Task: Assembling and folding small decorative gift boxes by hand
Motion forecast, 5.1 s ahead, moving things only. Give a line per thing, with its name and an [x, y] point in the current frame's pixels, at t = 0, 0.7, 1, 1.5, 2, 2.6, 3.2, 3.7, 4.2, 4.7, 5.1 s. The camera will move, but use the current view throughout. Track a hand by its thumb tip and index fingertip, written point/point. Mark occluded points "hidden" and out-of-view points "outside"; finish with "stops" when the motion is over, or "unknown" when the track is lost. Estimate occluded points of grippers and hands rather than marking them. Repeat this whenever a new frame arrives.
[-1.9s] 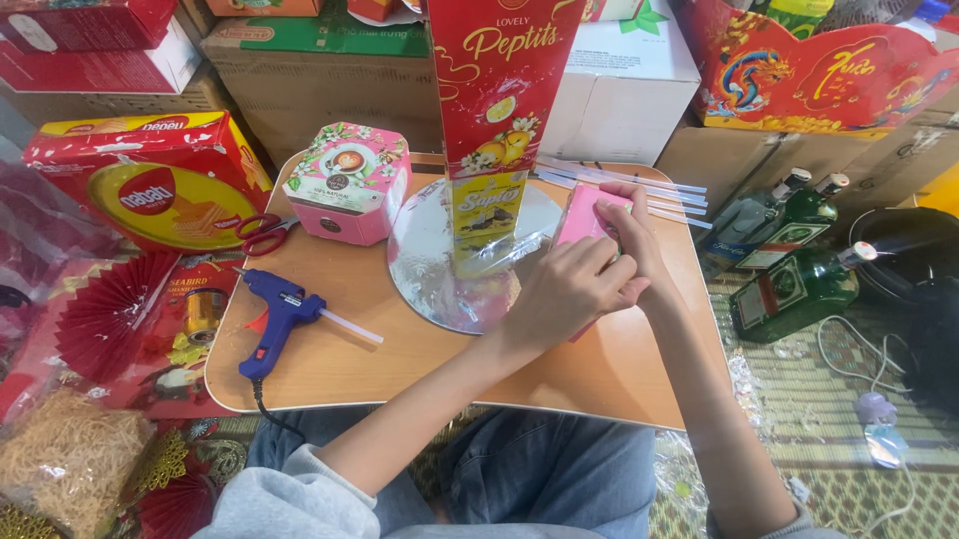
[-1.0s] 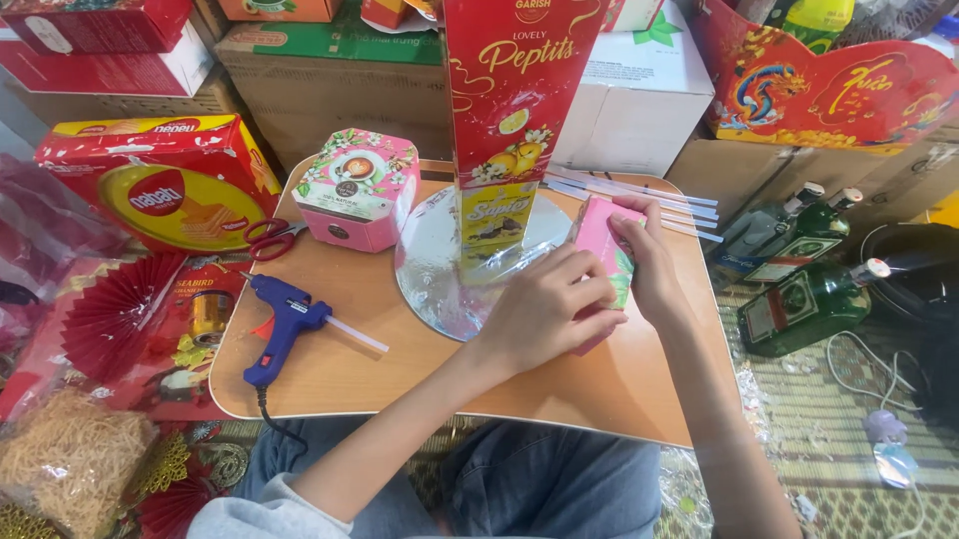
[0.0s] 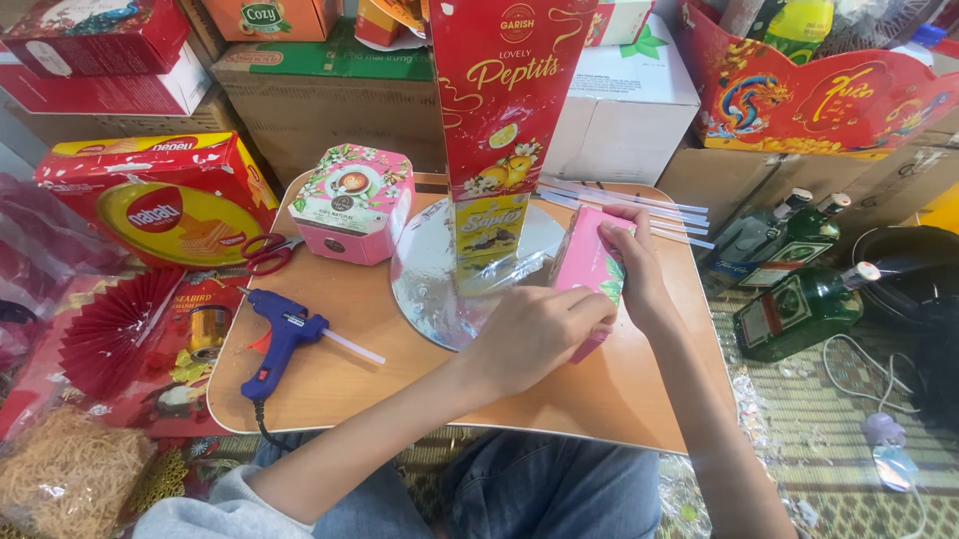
pink floral octagonal gift box: [589, 273] [592, 283] [584, 285] [588, 274] [585, 272] [586, 273] [586, 303] [568, 384] [586, 320] [587, 317] [595, 319]
left hand: [610, 325]/[603, 318] [563, 353]/[568, 323] [400, 435]/[396, 398] [596, 339]/[591, 307] [601, 310]/[595, 298] [600, 319]/[579, 316] [575, 314]/[557, 315] [568, 301]/[548, 340] [331, 302]/[329, 284] [583, 320]/[566, 272] [569, 309]/[556, 286]
right hand: [604, 223]/[607, 209] [606, 223]/[608, 209] [615, 230]/[610, 211] [603, 223]/[607, 210] [600, 226]/[605, 211] [607, 230]/[614, 214] [565, 360]/[592, 242] [565, 422]/[575, 316] [573, 364]/[600, 279] [564, 359]/[592, 279] [566, 357]/[581, 284]

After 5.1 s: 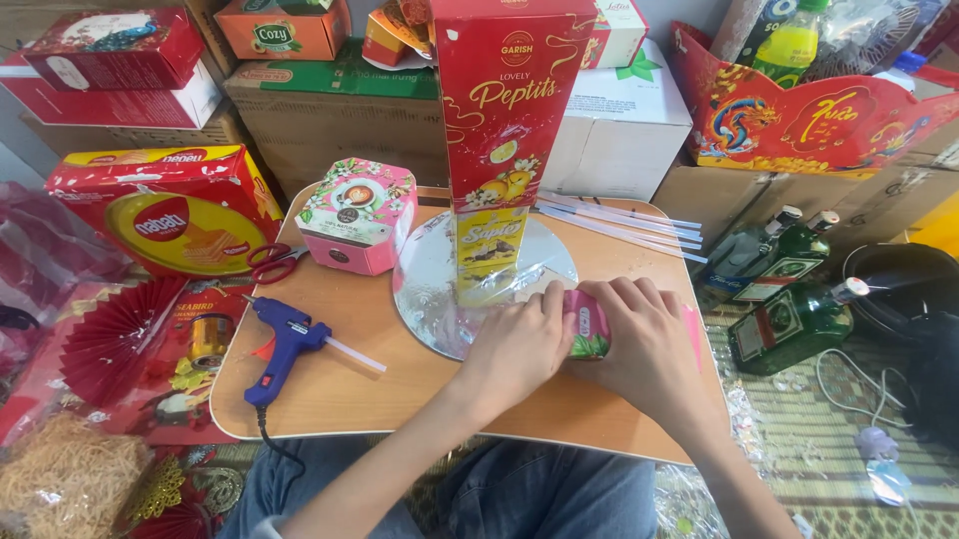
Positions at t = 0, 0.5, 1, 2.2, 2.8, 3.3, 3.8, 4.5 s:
pink floral octagonal gift box: [593, 326] [591, 328] [582, 329] [592, 337] [589, 329] [589, 286] [609, 305] [606, 297]
left hand: [569, 316]/[556, 294] [559, 323]/[543, 320] [589, 341]/[548, 302] [551, 328]/[536, 337] [541, 356]/[581, 310] [598, 367]/[592, 282] [628, 375]/[616, 294] [607, 364]/[589, 284]
right hand: [564, 362]/[581, 292] [564, 368]/[572, 294] [563, 373]/[571, 298] [554, 367]/[569, 294] [583, 376]/[566, 294] [618, 322]/[607, 283] [586, 387]/[649, 303] [611, 357]/[636, 286]

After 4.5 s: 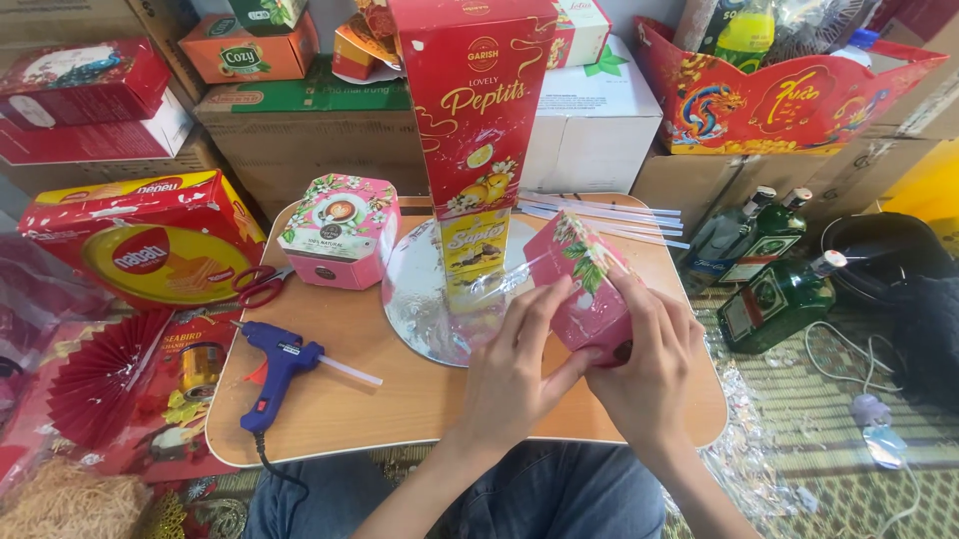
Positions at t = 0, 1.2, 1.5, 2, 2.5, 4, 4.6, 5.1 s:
left hand: [592, 353]/[566, 276] [585, 368]/[551, 320] [581, 360]/[541, 307] [577, 360]/[546, 369] [578, 352]/[555, 311] [567, 368]/[542, 341] [573, 350]/[552, 316] [565, 360]/[546, 337]
right hand: [596, 346]/[612, 275] [572, 343]/[590, 296] [572, 347]/[594, 289] [575, 350]/[605, 293] [566, 345]/[603, 292] [566, 364]/[589, 313] [573, 353]/[611, 299] [561, 345]/[610, 312]

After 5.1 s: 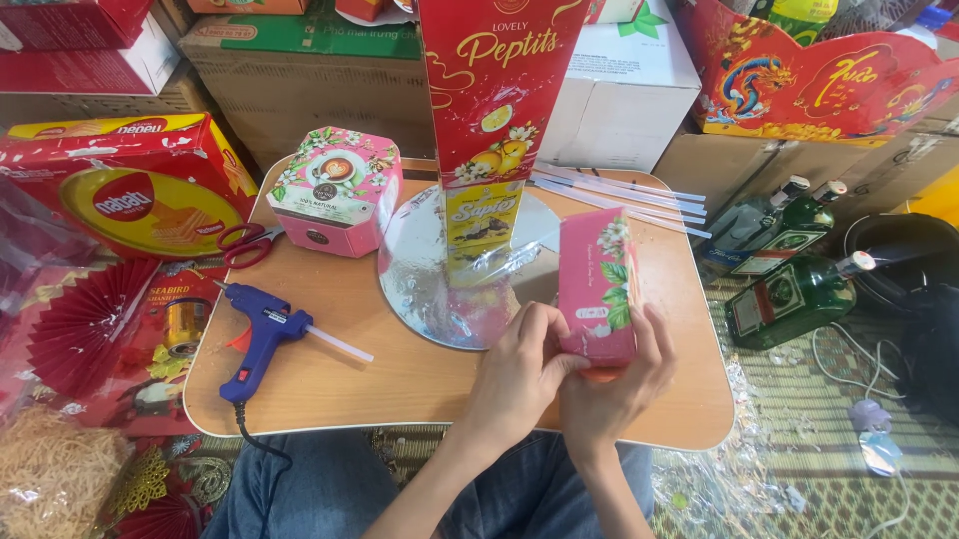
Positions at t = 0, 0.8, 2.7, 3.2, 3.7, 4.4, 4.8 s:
pink floral octagonal gift box: [598, 287] [631, 314] [648, 306] [657, 298] [642, 313] [634, 296] [633, 300]
left hand: [577, 360]/[558, 334] [596, 330]/[614, 292] [592, 329]/[602, 288] [602, 321]/[613, 281] [580, 340]/[594, 301] [610, 329]/[615, 281] [617, 321]/[621, 289]
right hand: [572, 341]/[633, 313] [628, 369]/[626, 262] unknown

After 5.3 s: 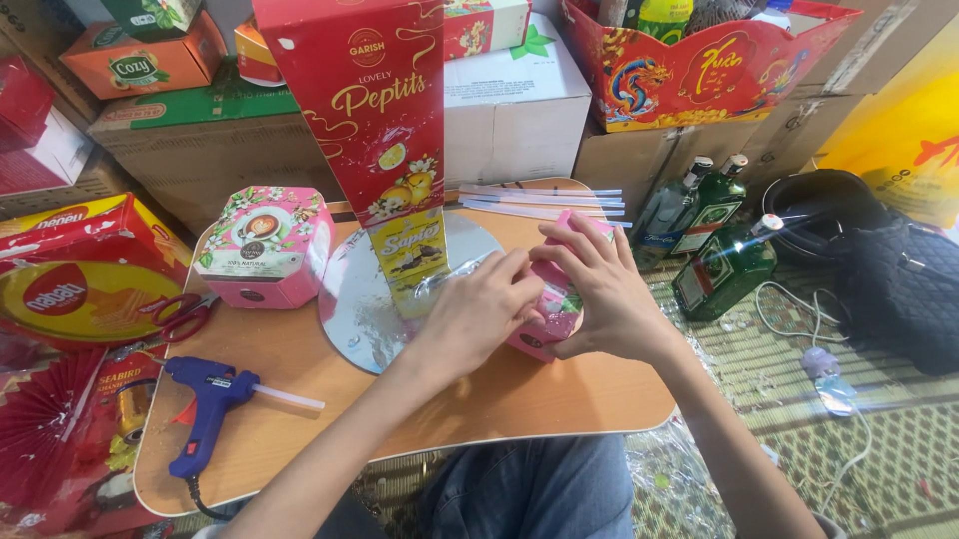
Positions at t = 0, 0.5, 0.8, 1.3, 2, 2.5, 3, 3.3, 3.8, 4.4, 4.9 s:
left hand: [539, 313]/[524, 303] [536, 313]/[536, 290] [535, 315]/[528, 297] [539, 312]/[531, 298] [534, 314]/[531, 284] [540, 324]/[523, 293] [538, 334]/[511, 297] [532, 335]/[509, 291] [529, 330]/[511, 286] [521, 333]/[512, 282] [558, 346]/[504, 281]
right hand: [546, 355]/[534, 258] [545, 357]/[533, 258] [545, 354]/[532, 255] [544, 356]/[532, 258] [541, 352]/[530, 257] [537, 359]/[527, 259] [541, 360]/[525, 254] [539, 350]/[527, 253] [531, 346]/[531, 250] [536, 358]/[524, 254] [577, 351]/[516, 284]

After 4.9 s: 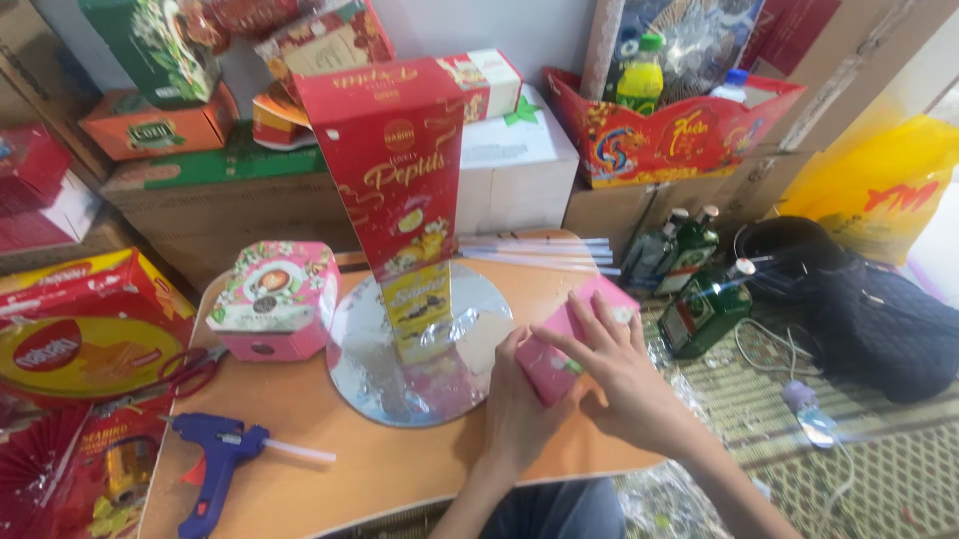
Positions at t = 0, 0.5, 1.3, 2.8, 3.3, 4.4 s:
pink floral octagonal gift box: [572, 338] [607, 312] [574, 335] [541, 312] [556, 332] [577, 340]
left hand: [576, 391]/[524, 331] [591, 375]/[596, 324] [567, 370]/[569, 325] [546, 349]/[557, 308] [544, 369]/[558, 327] [581, 374]/[566, 326]
right hand: [593, 396]/[537, 333] [591, 349]/[611, 338] [595, 338]/[591, 316] [576, 324]/[580, 321] [577, 342]/[585, 336] [581, 334]/[587, 328]

